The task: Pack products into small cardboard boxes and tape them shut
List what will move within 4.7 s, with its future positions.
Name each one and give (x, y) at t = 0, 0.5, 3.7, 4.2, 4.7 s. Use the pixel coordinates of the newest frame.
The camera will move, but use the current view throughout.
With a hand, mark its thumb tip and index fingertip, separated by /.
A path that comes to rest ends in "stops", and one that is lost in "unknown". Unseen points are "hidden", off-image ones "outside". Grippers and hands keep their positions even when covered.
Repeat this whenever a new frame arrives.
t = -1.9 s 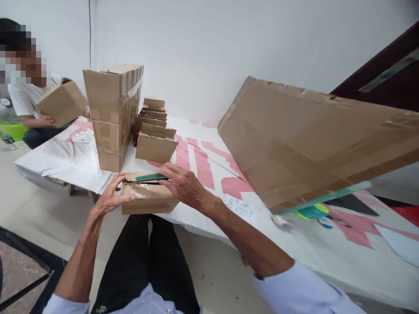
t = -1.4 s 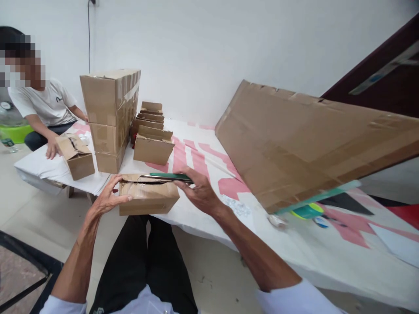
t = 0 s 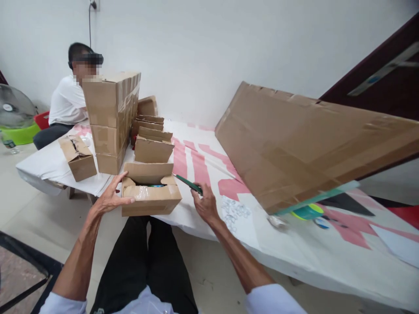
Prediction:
right hand: (194, 189)/(193, 185) (159, 168)/(157, 163) (282, 208)/(275, 203) (274, 211)/(272, 205) (267, 214)/(268, 207)

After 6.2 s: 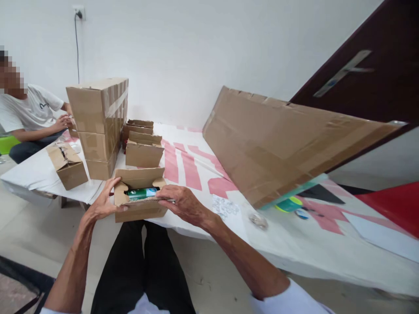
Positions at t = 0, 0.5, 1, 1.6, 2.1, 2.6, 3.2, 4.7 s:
small cardboard box: (140, 196) (142, 196) (142, 195) (140, 196) (143, 197) (145, 199) (148, 197) (135, 180)
green canister: (142, 193) (142, 193) (142, 193) (142, 193) (142, 196) (138, 198) (141, 196) (158, 173)
left hand: (127, 208)/(122, 178) (125, 209)/(123, 179) (131, 213)/(123, 176) (130, 215)/(123, 178) (131, 216)/(124, 177) (129, 220)/(123, 178) (133, 215)/(127, 176) (146, 191)/(136, 160)
right hand: (160, 201)/(154, 201) (161, 210)/(158, 218) (159, 217)/(153, 216) (151, 199)/(148, 201) (156, 198)/(153, 193) (146, 203)/(140, 195) (145, 204)/(139, 193) (167, 172)/(155, 162)

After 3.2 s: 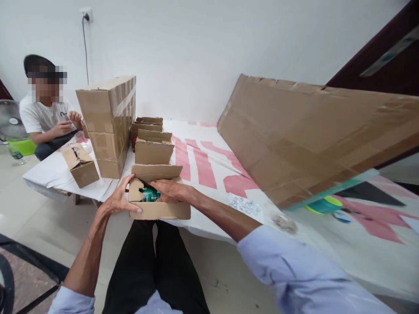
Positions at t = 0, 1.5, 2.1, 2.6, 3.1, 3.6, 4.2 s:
small cardboard box: (158, 194) (145, 177) stops
green canister: (151, 194) (167, 170) (161, 193) (176, 209) (198, 224) (202, 227) (267, 237)
left hand: (142, 212)/(136, 173) (154, 188)/(144, 157) (158, 198)/(137, 162) (156, 216)/(143, 188) (178, 223)/(174, 205) (181, 226)/(176, 209) (138, 204)/(120, 172)
right hand: (155, 201)/(149, 190) (176, 168)/(164, 158) (169, 201)/(162, 174) (227, 208)/(185, 184) unknown

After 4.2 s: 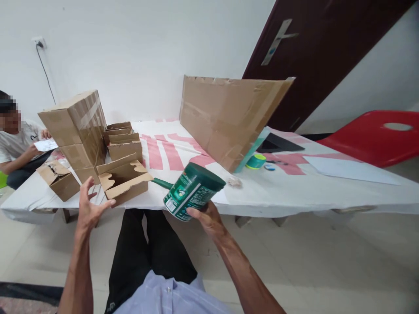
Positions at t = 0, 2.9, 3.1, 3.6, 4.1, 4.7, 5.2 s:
small cardboard box: (124, 180) (122, 173) (123, 169) (123, 155) (123, 158) stops
green utility knife: (162, 183) (159, 172) (159, 172) (162, 168) (163, 167) (171, 181) (170, 182)
green canister: (192, 192) (122, 140) stops
left hand: (116, 201)/(96, 178) (132, 186)/(130, 193) (132, 182)/(131, 189) (131, 166)/(130, 173) unknown
right hand: (186, 208)/(186, 193) (158, 184)/(159, 182) (157, 185)/(159, 184) (158, 184)/(160, 182) (160, 184)/(161, 182) (176, 189)/(176, 185) (176, 189)/(176, 186)

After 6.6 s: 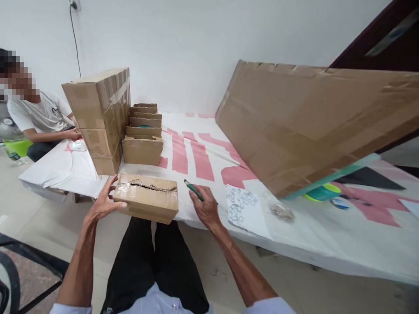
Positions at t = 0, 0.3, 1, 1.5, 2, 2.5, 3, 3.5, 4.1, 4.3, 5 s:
small cardboard box: (146, 198) (151, 200) (158, 203) (164, 204) (165, 201) (156, 194) (150, 198) (152, 198) (157, 190) (147, 190) (135, 190)
small white sticker: hidden hidden hidden hidden hidden (137, 195) (143, 193) (151, 191) (162, 188) (241, 169) hidden
left hand: (127, 203)/(118, 176) (132, 211)/(122, 180) (135, 223)/(130, 194) (148, 234)/(145, 186) (152, 226)/(140, 176) (150, 220)/(140, 174) (161, 218)/(152, 174) (163, 218)/(156, 176) (158, 217)/(150, 173) (138, 209)/(127, 170) (125, 212)/(113, 177)
right hand: (191, 192)/(189, 187) (182, 193)/(175, 186) (185, 191)/(178, 186) (189, 190)/(183, 189) (200, 182)/(192, 183) (188, 182)/(183, 176) (149, 188)/(148, 191) (150, 188)/(150, 192) (162, 181)/(160, 189) (241, 169)/(240, 175) (257, 202)/(252, 204)

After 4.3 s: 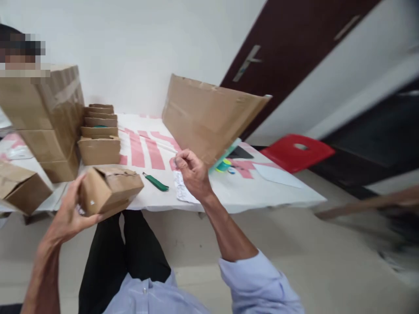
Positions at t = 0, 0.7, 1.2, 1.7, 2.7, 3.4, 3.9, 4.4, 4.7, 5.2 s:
green utility knife: (156, 182) (156, 182) (156, 182) (156, 182) (152, 183) (143, 172) (116, 192) (115, 191) (151, 165) (150, 186)
small cardboard box: (110, 190) (99, 193) (99, 195) (104, 200) (105, 205) (116, 200) (113, 201) (111, 202) (112, 200) (113, 196)
left hand: (103, 211)/(87, 174) (89, 218)/(72, 184) (91, 218)/(72, 181) (89, 225)/(66, 193) (85, 232)/(75, 210) (100, 223)/(92, 200) (104, 223)/(96, 198) (102, 223)/(95, 201) (94, 226)/(88, 196) (93, 221)/(86, 186)
right hand: (177, 159)/(177, 164) (194, 184)/(192, 186) (190, 185)/(187, 187) (191, 189)/(187, 191) (153, 188)/(156, 187) (148, 174)/(144, 177) (120, 192)/(116, 193) (120, 191)/(126, 190) (150, 168)/(148, 168) (148, 173)/(145, 173)

